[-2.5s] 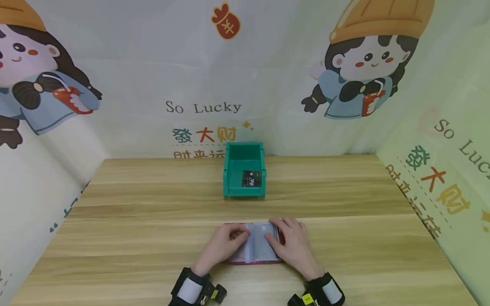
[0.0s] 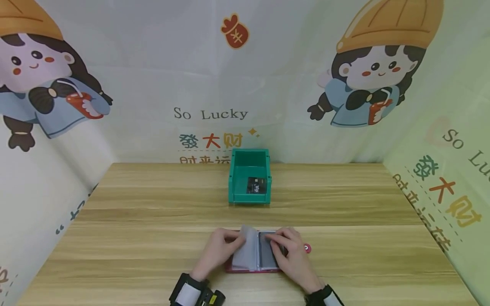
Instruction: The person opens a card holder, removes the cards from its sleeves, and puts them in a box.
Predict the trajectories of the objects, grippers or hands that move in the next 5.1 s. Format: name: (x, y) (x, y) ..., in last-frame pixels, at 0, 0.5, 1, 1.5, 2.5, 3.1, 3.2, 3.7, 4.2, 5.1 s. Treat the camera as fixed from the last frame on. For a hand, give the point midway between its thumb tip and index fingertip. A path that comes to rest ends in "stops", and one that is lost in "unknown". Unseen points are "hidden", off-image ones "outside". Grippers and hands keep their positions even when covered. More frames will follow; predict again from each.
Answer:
black card with chip: (267, 251) (267, 251) (267, 251) (267, 251) (262, 249) (260, 249) (260, 249) (257, 250) (252, 249) (238, 230)
left hand: (241, 233) (232, 236) (232, 229) (245, 234) (248, 236) (247, 238) (247, 239) (244, 238) (240, 238) (228, 223)

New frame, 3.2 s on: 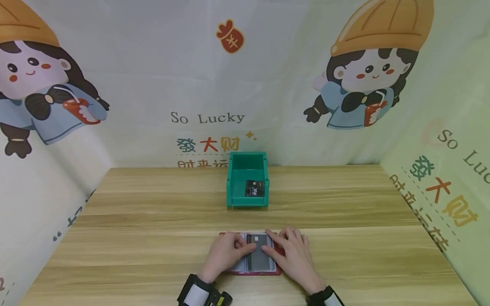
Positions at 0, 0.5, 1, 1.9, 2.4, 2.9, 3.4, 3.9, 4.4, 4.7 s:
black card with chip: (258, 252) (255, 253) (250, 252) (236, 234) (245, 204) (249, 186) (253, 182) (256, 183) stops
left hand: (245, 242) (243, 242) (239, 241) (226, 226) (233, 199) (237, 182) (239, 174) (245, 180) (247, 182) (248, 184)

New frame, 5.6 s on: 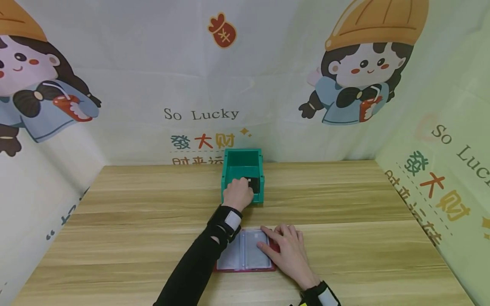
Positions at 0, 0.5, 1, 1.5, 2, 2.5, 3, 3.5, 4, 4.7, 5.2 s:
left hand: (242, 185) (241, 187) (234, 228) (235, 234) (235, 234) (235, 234) (235, 234) (236, 231) (236, 230) (221, 235) (226, 234)
right hand: (254, 231) (253, 231) (253, 231) (253, 229) (253, 228) (252, 232) (251, 234) (247, 236) (243, 242) (254, 231) (252, 232)

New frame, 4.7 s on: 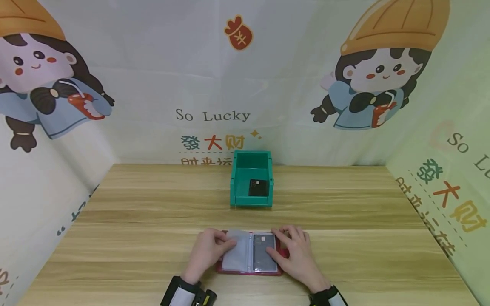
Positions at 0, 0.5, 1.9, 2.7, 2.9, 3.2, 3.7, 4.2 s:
black card with chip: (265, 253) (265, 253) (261, 254) (258, 252) (256, 252) (252, 251) (247, 249) (244, 248)
left hand: (230, 237) (235, 236) (246, 239) (245, 242) (243, 241) (241, 238) (238, 233) (235, 231)

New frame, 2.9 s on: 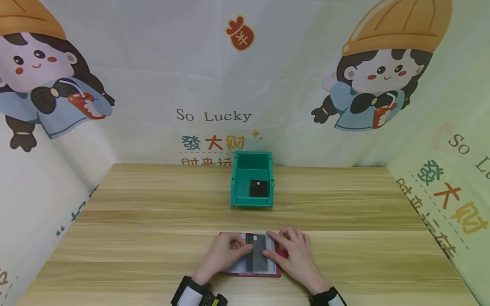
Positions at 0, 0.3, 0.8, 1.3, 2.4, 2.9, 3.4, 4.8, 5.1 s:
black card with chip: (256, 252) (253, 252) (247, 250) (245, 249) (233, 233) (247, 197) (257, 184) (260, 188) (259, 188)
left hand: (244, 241) (242, 239) (239, 234) (236, 231) (227, 219) (238, 186) (247, 174) (252, 187) (253, 191)

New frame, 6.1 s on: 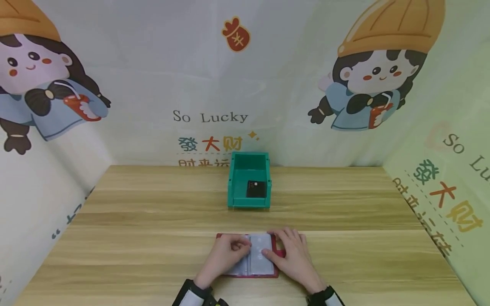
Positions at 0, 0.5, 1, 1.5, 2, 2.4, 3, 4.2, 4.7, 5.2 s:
left hand: (245, 241) (245, 240) (247, 237) (247, 237) (232, 237) (225, 239) (239, 242) stops
right hand: (258, 236) (259, 239) (257, 240) (251, 243) (257, 237) (258, 235) (256, 236) stops

